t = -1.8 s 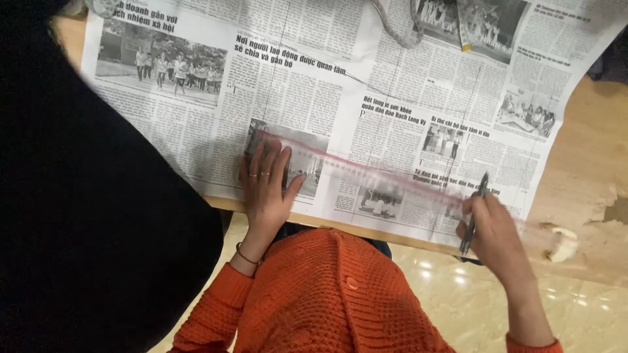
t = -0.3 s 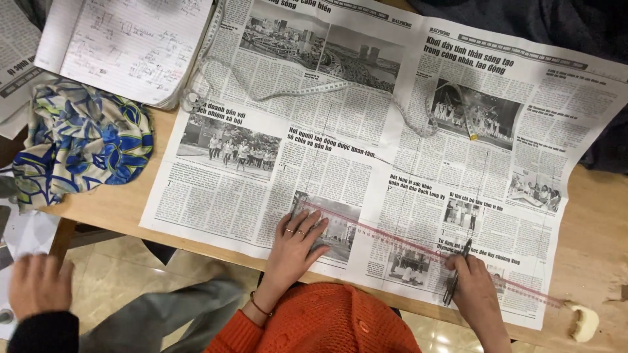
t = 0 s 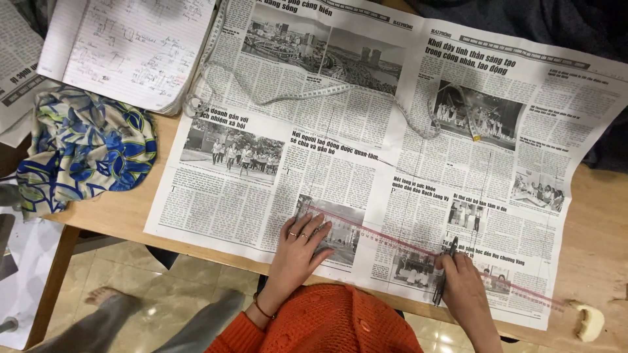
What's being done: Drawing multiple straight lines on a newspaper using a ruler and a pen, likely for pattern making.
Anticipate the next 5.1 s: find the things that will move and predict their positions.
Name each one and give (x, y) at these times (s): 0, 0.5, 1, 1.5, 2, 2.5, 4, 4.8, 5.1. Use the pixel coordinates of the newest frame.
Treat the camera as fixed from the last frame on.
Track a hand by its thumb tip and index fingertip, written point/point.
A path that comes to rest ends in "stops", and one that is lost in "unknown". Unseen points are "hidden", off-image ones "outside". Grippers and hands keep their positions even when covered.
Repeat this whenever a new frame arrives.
black pen: (446, 271) (429, 270) (422, 267) (428, 267) (428, 266) (427, 263) (438, 262) stops
right hand: (445, 280)/(439, 269) (439, 280)/(423, 258) (419, 275)/(415, 263) (408, 261)/(421, 256) (408, 260)/(421, 256) (405, 257)/(419, 258) (407, 258)/(431, 256) stops

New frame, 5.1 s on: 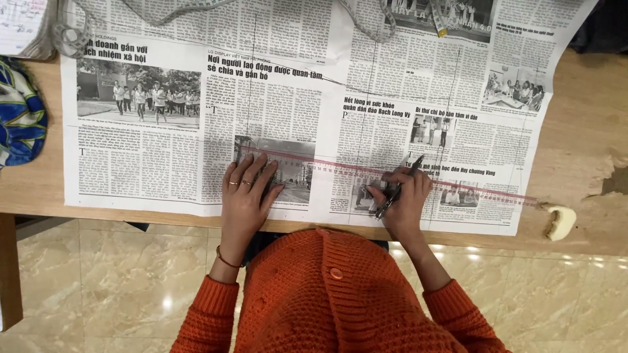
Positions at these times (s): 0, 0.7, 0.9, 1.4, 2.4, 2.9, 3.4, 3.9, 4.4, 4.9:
clear ruler with red markings: (386, 179) (381, 178) (378, 177) (375, 180) (386, 160) (385, 162) (384, 162) (384, 161) (379, 161) (382, 165)
black pen: (399, 188) (395, 170) (378, 166) (288, 150) (432, 169) (432, 169) (431, 169) (424, 179) (399, 151) (263, 135)
left hand: (284, 185)/(278, 164) (319, 208)/(298, 168) (318, 209)/(297, 167) (314, 209)/(299, 167) (290, 185)/(282, 162) (289, 186)/(281, 161) (288, 185)/(280, 161) (298, 187)/(283, 161) (319, 204)/(297, 162) (315, 206)/(298, 162)
right hand: (368, 187)/(391, 181) (382, 159)/(382, 170) (358, 158)/(361, 165) (266, 156)/(275, 158) (400, 173)/(421, 170) (400, 174)/(420, 169) (399, 175)/(420, 170) (404, 168)/(410, 158) (382, 138)/(378, 157) (239, 145)/(253, 150)

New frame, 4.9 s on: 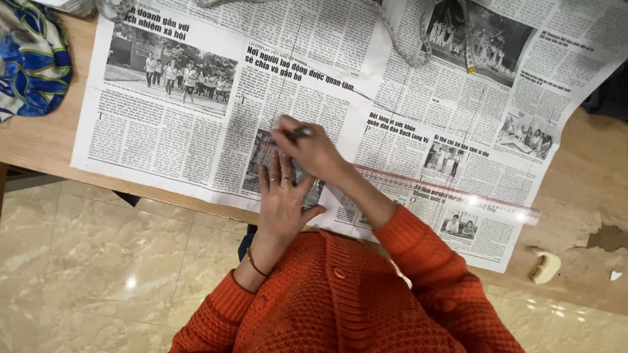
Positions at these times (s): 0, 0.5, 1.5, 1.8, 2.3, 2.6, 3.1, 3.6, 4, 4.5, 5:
clear ruler with red markings: (397, 183) (402, 182) (373, 194) (375, 183) (374, 173) (373, 170) (373, 168) (370, 170) (373, 171) stops
black pen: (292, 133) (466, 201) (450, 211) (489, 214) (488, 206) (477, 207) (471, 206) (460, 198) (445, 190) (430, 182) (424, 174)
left hand: (324, 211)/(317, 165) (330, 204)/(322, 166) (312, 186)/(317, 169) (305, 163)/(304, 158) (308, 145)/(311, 139) (309, 142)/(311, 136) (313, 141)/(314, 133) (306, 147)/(307, 139) (307, 145)/(308, 140) (307, 148)/(307, 145) (307, 149)/(307, 149)
right hand: (269, 138)/(279, 145) (435, 197)/(456, 194) (417, 211)/(439, 212) (493, 207)/(477, 189) (464, 191)/(462, 198) (458, 193)/(455, 198) (452, 193)/(452, 197) (433, 188)/(435, 192) (420, 182)/(422, 186) (407, 174)/(411, 179) (397, 169)/(401, 174)

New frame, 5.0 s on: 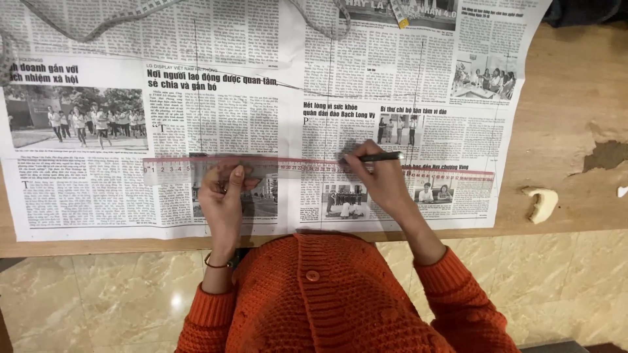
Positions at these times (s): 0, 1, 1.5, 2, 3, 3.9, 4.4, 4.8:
clear ruler with red markings: (320, 168) (316, 230) (337, 231) (332, 187) (335, 173) (332, 171) (328, 170) (337, 181)
black pen: (372, 158) (357, 234) (372, 257) (474, 199) (458, 178) (455, 179) (429, 177) (462, 169)
left hand: (238, 166)/(240, 164) (234, 221)/(230, 217) (244, 222)/(239, 219) (245, 184)/(231, 172) (256, 168)/(247, 161) (257, 166)/(248, 159) (256, 165)/(249, 158) (258, 183)/(252, 181)
right hand: (342, 160)/(348, 164) (332, 235)/(337, 224) (352, 238)/(358, 231) (464, 187)/(449, 178) (434, 173)/(435, 172) (435, 177)/(436, 176) (406, 176)/(406, 175) (437, 164)/(438, 166)

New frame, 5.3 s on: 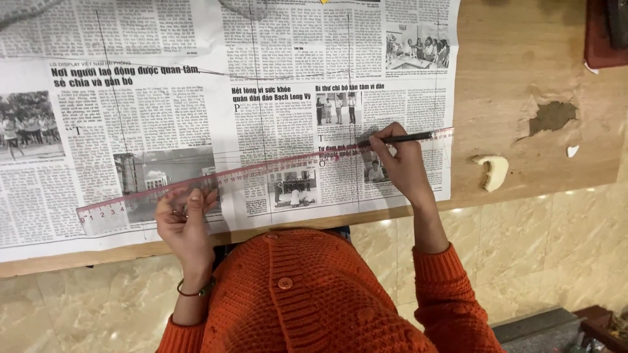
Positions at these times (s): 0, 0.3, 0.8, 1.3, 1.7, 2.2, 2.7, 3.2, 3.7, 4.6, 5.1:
clear ruler with red markings: (273, 172) (272, 172) (272, 176) (272, 177) (274, 177) (281, 175) (275, 178) (269, 180) (269, 182) (281, 209) (277, 204)
black pen: (396, 139) (394, 138) (392, 140) (383, 140) (381, 138) (369, 158) (469, 155) (513, 171) (603, 164) (514, 145) (401, 205)
pale piece of peeled fruit: (496, 172) (496, 172) (496, 172) (496, 172) (496, 172) (496, 172) (496, 172) (490, 165) (578, 155) (589, 149) (589, 149)
left hand: (194, 193)/(184, 191) (195, 201)/(185, 202) (201, 203)/(194, 207) (202, 204)/(198, 211) (204, 206)/(201, 214) (204, 206)/(200, 212) (201, 205)/(193, 210) (197, 206)/(189, 211) (201, 205)/(197, 208) (212, 225)/(205, 222) (198, 221)/(195, 217)
right hand: (373, 139)/(376, 140) (370, 140)/(374, 139) (369, 141)/(372, 143) (360, 146)/(362, 146) (361, 142)/(365, 144) (347, 157)/(337, 149) (448, 147)/(467, 139) (484, 177)/(512, 170) (569, 151)/(607, 157) (504, 124)/(516, 111) (388, 192)/(382, 182)

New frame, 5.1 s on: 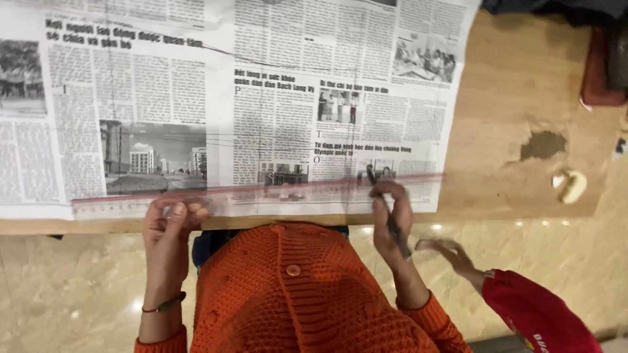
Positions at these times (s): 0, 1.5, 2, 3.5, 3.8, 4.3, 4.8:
clear ruler with red markings: (265, 196) (248, 133) (244, 135) (294, 167) (301, 169) stops
black pen: (389, 213) (384, 158) (375, 156) (325, 196) stops
left hand: (181, 204)/(178, 199) (178, 122)/(166, 121) (177, 120)/(166, 120) (128, 244)/(121, 228) (115, 260)/(109, 238) (128, 230)/(133, 210) (152, 352)/(180, 304)
right hand: (378, 198)/(373, 188) (364, 150)/(367, 153) (352, 148)/(355, 152) (306, 184)/(320, 187) (302, 182)/(316, 185) (301, 183)/(319, 185) (304, 181)/(321, 185)

